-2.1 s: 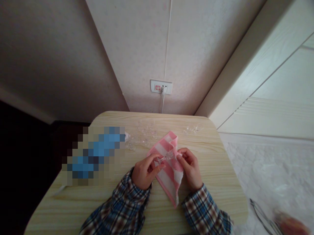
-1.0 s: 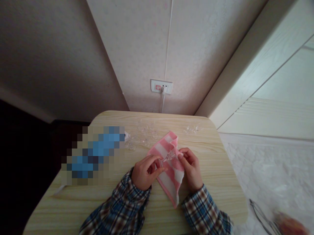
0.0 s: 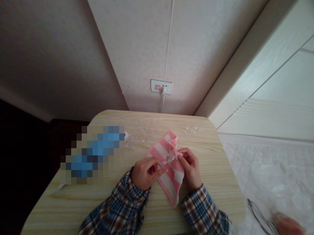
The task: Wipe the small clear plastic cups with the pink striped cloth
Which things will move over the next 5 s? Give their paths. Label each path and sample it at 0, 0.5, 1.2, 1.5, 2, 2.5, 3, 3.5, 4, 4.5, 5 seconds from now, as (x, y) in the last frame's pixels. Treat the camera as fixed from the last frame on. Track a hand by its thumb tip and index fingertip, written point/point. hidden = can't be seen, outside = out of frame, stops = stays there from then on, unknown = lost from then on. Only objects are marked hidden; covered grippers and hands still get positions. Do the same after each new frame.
small clear plastic stemmed cup: (166, 161) (166, 156) (164, 156) (166, 156) (166, 156) (167, 156) (163, 160) (163, 162) (159, 163) (155, 164) (158, 168)
left hand: (166, 169)/(162, 166) (162, 163)/(164, 157) (160, 162)/(164, 155) (162, 162)/(165, 155) (162, 162)/(165, 155) (162, 162)/(165, 155) (164, 162)/(163, 157) (161, 164)/(162, 159) (162, 164)/(164, 160) (162, 165)/(162, 160) (162, 169)/(165, 165)
right hand: (179, 156)/(179, 155) (179, 155)/(178, 154) (177, 156)/(176, 154) (178, 156)/(177, 155) (178, 156)/(177, 155) (178, 155)/(177, 154) (175, 161)/(174, 158) (180, 158)/(179, 156) (180, 158)/(178, 156) (175, 160)/(173, 150) (170, 166)/(169, 162)

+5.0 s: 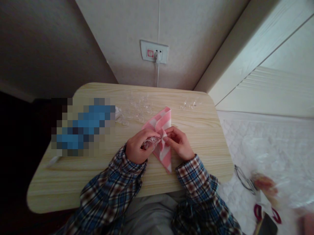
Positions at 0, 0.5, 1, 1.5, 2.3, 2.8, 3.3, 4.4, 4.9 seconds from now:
small clear plastic stemmed cup: (152, 141) (156, 141) (158, 134) (159, 134) stops
left hand: (156, 142)/(160, 138) (158, 143)/(161, 136) (158, 142)/(155, 131) (159, 141)/(157, 134) (159, 140)/(158, 133) (157, 139)/(156, 132) (157, 140)/(158, 132) stops
right hand: (165, 139)/(164, 136) (167, 135)/(167, 136) (171, 133)/(173, 135) (173, 132)/(173, 133) (175, 132)/(175, 133) (176, 131)/(175, 133) (176, 130)/(175, 131) (175, 131)/(172, 129) (175, 131)/(172, 129)

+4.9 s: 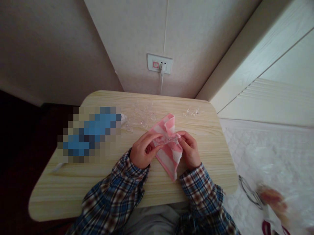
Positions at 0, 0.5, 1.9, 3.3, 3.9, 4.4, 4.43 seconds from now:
small clear plastic stemmed cup: (165, 140) (166, 141) (156, 145) (159, 145) stops
left hand: (162, 146)/(163, 137) (162, 149)/(163, 139) (160, 150)/(159, 142) (163, 150)/(160, 144) (162, 149)/(161, 142) (160, 147)/(164, 140) (161, 147)/(164, 140)
right hand: (179, 138)/(176, 136) (179, 138)/(177, 137) (175, 140)/(172, 140) (166, 148)/(166, 147) (168, 146)/(167, 144) (171, 143)/(170, 143) (171, 143)/(170, 143)

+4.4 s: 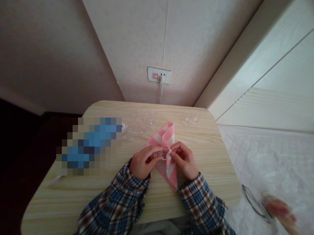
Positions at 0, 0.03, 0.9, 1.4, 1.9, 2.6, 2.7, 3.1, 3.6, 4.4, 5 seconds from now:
small clear plastic stemmed cup: (161, 154) (161, 154) (157, 155) (159, 152) (163, 149) (164, 149) (164, 149) (164, 151) (164, 149) stops
right hand: (171, 153)/(171, 152) (171, 153)/(171, 152) (171, 152)/(169, 150) (171, 153)/(169, 150) (176, 148)/(176, 146) stops

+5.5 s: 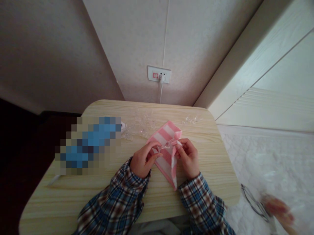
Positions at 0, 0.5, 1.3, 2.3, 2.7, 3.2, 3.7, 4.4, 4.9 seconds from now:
right hand: (178, 145)/(176, 144) (176, 146)/(175, 145) (177, 145)/(176, 145) (177, 145)/(175, 144) (177, 146)/(175, 144) (174, 149)/(172, 146) stops

